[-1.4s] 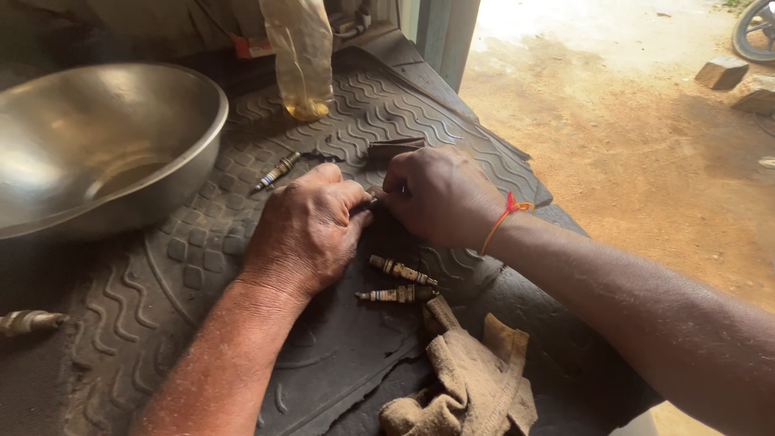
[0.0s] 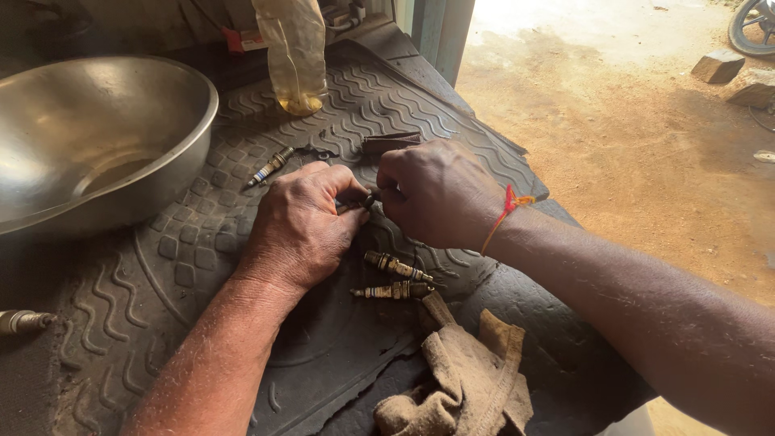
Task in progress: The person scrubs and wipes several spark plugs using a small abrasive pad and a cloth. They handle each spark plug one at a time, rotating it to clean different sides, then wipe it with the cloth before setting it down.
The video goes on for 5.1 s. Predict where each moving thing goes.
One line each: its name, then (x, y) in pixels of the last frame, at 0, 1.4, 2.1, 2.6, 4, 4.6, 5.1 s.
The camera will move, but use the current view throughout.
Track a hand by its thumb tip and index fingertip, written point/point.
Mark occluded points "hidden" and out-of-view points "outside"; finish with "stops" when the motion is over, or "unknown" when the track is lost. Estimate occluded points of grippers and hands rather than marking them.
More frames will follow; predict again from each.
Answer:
spark plug: (361, 201) (349, 208) (347, 203) (345, 202) (351, 201) stops
flat metal blade: (377, 195) hidden (381, 177) (367, 203) (375, 189) (368, 189) (368, 191)
left hand: (366, 212)/(361, 194) (363, 217)/(360, 200) (342, 212)/(357, 185) (343, 208)/(355, 185) (344, 195)/(354, 182) stops
right hand: (389, 196)/(395, 192) (408, 163)/(417, 158) (403, 181)/(396, 170) (385, 200)/(371, 192) (393, 183)/(380, 173) (385, 188)/(372, 183) (384, 188)/(367, 179)

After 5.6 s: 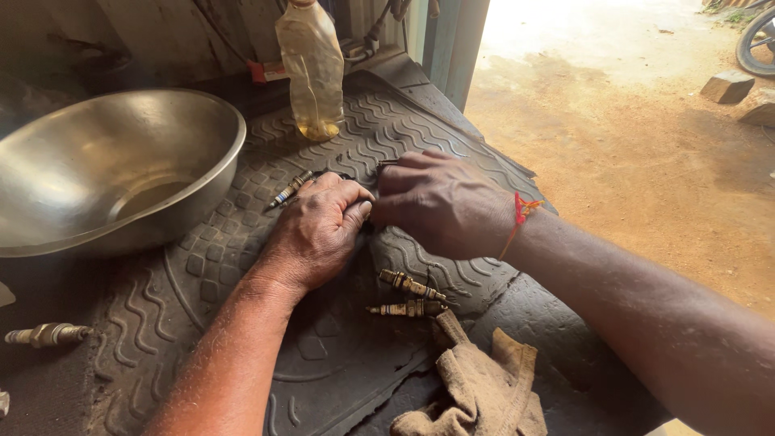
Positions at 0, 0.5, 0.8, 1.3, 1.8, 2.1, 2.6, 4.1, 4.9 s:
spark plug: (375, 216) (375, 215) (325, 169) (366, 205) (362, 207) (352, 193) (280, 134) (427, 218) (431, 215)
flat metal blade: (398, 196) (410, 184) (393, 244) (342, 278) (342, 278) (342, 278) (342, 278) hidden hidden
folded dark sandpaper: (385, 167) (385, 167) (385, 167) (385, 167) (385, 167) (385, 167) (365, 160) stops
thin wire brush: hidden hidden hidden hidden (484, 145) (459, 146) hidden (453, 194) (451, 206)
left hand: (367, 207)/(369, 201) (371, 221)/(374, 211) (330, 166)/(329, 156) (370, 203)/(367, 201) (370, 205)/(367, 199) (355, 185)/(351, 186) (245, 129)/(265, 140) (422, 222)/(419, 208) (426, 217)/(416, 224)
right hand: (391, 220)/(364, 216) (410, 170)/(414, 158) (388, 235)/(373, 212) (490, 125)/(484, 128) (501, 141)/(497, 142) (445, 145)/(455, 137) (380, 161)/(385, 159) (475, 194)/(469, 188) (463, 215)/(463, 206)

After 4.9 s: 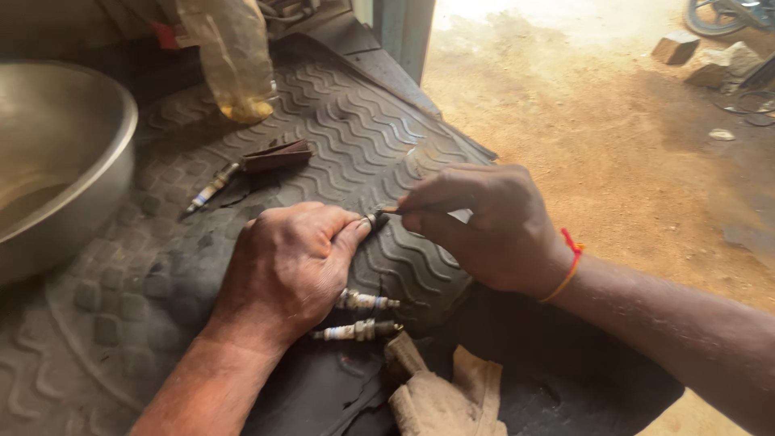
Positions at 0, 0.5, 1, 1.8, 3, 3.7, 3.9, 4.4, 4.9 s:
thin wire brush: (392, 210) (391, 213) (392, 210) (396, 233) (398, 229) (401, 230) (398, 228) (392, 236) (389, 239)
left hand: (363, 224)/(354, 231) (367, 225)/(356, 230) (368, 218)/(352, 229) (369, 216)/(353, 226) (368, 236)/(358, 215) (371, 226)/(358, 235) (367, 228)/(357, 237) stops
right hand: (407, 221)/(407, 209) (403, 226)/(403, 213) (409, 224)/(409, 210) (413, 251)/(409, 238) (416, 240)/(415, 225) (412, 248)/(414, 248) (412, 246)/(412, 247) (415, 252)/(409, 259) (419, 263)/(404, 266)

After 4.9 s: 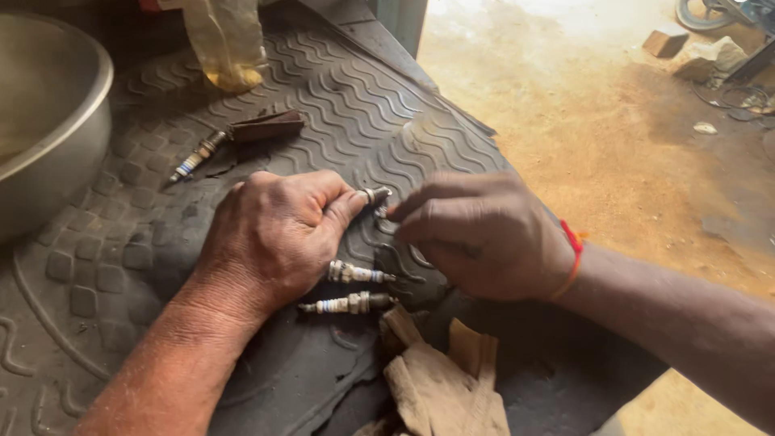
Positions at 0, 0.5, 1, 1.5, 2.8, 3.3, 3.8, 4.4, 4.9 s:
spark plug: (371, 195) (368, 196) (358, 202) (360, 197) (350, 193) stops
thin wire brush: (386, 212) (385, 220) (388, 208) (378, 188) hidden (364, 166) (369, 186) (373, 185) (370, 179)
left hand: (363, 196)/(346, 211) (359, 196)/(337, 212) (356, 209)/(343, 198) (358, 201)/(350, 192) (346, 198)/(339, 189) (343, 189)/(328, 191) (344, 182)/(322, 193) (347, 184)/(325, 197) (346, 187)/(331, 197)
right hand: (417, 238)/(402, 240) (419, 255)/(402, 252) (408, 221)/(401, 208) (386, 193)/(387, 180) (391, 222)/(383, 217) (375, 165)/(380, 157) (373, 195)/(378, 182) (377, 198)/(382, 186) (382, 184)/(389, 171)

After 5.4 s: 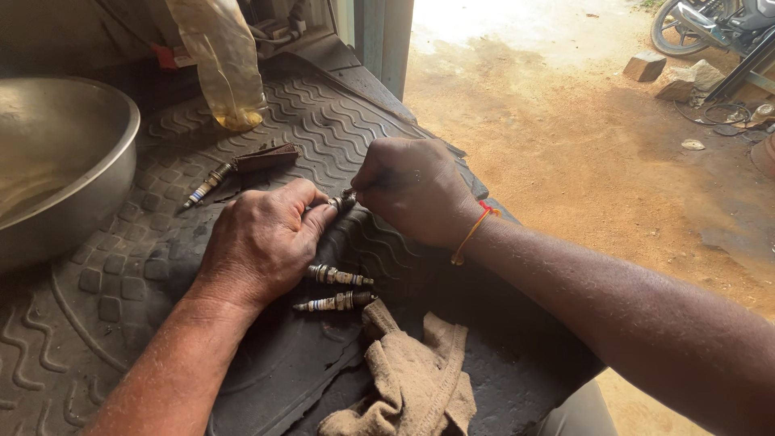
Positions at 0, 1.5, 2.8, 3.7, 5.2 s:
thin wire brush: (350, 191) (350, 191) (353, 191) (356, 192) (353, 214)
left hand: (334, 207)/(323, 207) (333, 196)/(316, 212) (336, 208)/(319, 214) (334, 198)/(321, 215) (325, 197)/(311, 223)
right hand: (360, 195)/(365, 186) (358, 194)/(365, 184) (360, 196)/(369, 181) (366, 193)/(373, 184) (365, 231)/(368, 226)

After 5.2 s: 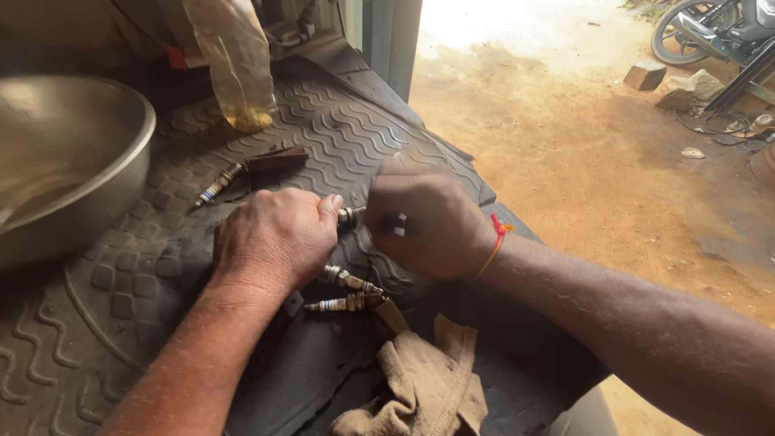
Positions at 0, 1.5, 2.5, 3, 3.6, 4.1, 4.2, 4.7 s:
thin wire brush: (363, 212) (367, 205) (357, 215) (363, 195) (364, 207) stops
left hand: (334, 195)/(319, 220) (342, 194)/(323, 218) (336, 192)/(317, 213) (345, 199)/(325, 218) (341, 196)/(322, 219) (347, 214)/(326, 220) (346, 211)/(326, 218) (341, 195)/(324, 218)
right hand: (375, 228)/(378, 224) (377, 217)/(376, 206) (376, 234)/(372, 227) (374, 201)/(377, 189) (379, 223)/(376, 210) (378, 211)/(379, 199) (375, 212)/(378, 199) (378, 220)/(377, 207)

